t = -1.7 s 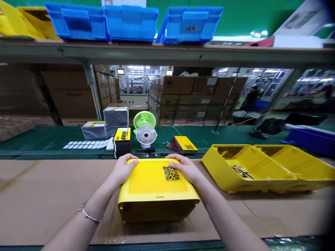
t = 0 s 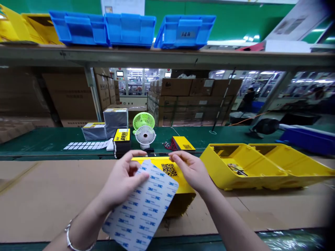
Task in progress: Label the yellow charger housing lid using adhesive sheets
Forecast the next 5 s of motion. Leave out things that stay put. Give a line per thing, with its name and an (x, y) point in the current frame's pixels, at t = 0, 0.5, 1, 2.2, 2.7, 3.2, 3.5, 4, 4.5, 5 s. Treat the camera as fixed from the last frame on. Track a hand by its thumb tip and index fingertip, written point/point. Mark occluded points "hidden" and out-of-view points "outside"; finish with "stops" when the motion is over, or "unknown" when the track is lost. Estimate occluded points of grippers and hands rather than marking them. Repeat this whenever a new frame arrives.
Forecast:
printed adhesive label with window: (141, 206) (163, 217) (156, 205) (129, 180) (124, 177) (135, 183) (168, 191) (155, 171) (157, 172) (156, 174)
white 3M backing paper: (141, 206) (163, 217) (155, 205) (183, 205) hidden hidden hidden hidden hidden hidden
left hand: (150, 173)/(145, 155) (161, 197)/(176, 188) (143, 180)/(175, 189) (109, 156)/(136, 147) (103, 152)/(129, 145) (112, 155)/(140, 147) (149, 195)/(134, 150) (152, 191)/(150, 162) (159, 195)/(156, 164) (138, 184)/(137, 159)
right hand: (173, 156)/(170, 157) (175, 175)/(176, 176) (181, 184)/(179, 184) (225, 193)/(224, 192) unknown

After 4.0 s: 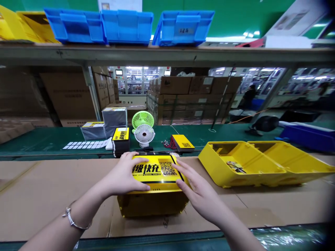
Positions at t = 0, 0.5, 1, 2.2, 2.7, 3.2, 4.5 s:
yellow charger housing: (154, 192) (154, 192) (154, 192) (154, 192) (153, 186) (181, 172) (269, 166)
left hand: (149, 190)/(148, 161) (156, 193)/(154, 162) (136, 183)/(135, 158) (141, 180)/(139, 158) (124, 198)/(121, 181) unknown
right hand: (177, 179)/(174, 163) (180, 182)/(177, 171) (174, 166)/(170, 152) (166, 180)/(164, 160) (181, 197)/(176, 188) (164, 194)/(161, 176) (231, 160)/(241, 150)

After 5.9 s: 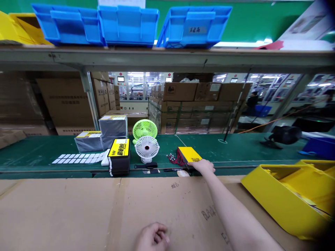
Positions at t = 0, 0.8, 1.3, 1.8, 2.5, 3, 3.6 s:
right hand: (188, 162)/(199, 162) (188, 162)/(200, 155) (188, 162)/(200, 158) (189, 164)/(200, 158) (189, 164)/(200, 153) stops

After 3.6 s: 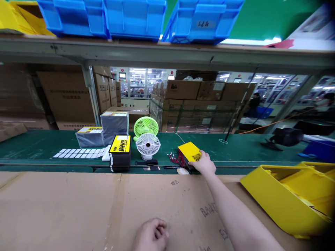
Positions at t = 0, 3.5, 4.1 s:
yellow QR code panel with wire: (191, 152) outside (146, 214)
left hand: (166, 235)/(168, 228) (87, 240)/(108, 205) (113, 201)/(124, 197)
right hand: (190, 161)/(201, 151) outside/(261, 244) (163, 219)/(158, 215)

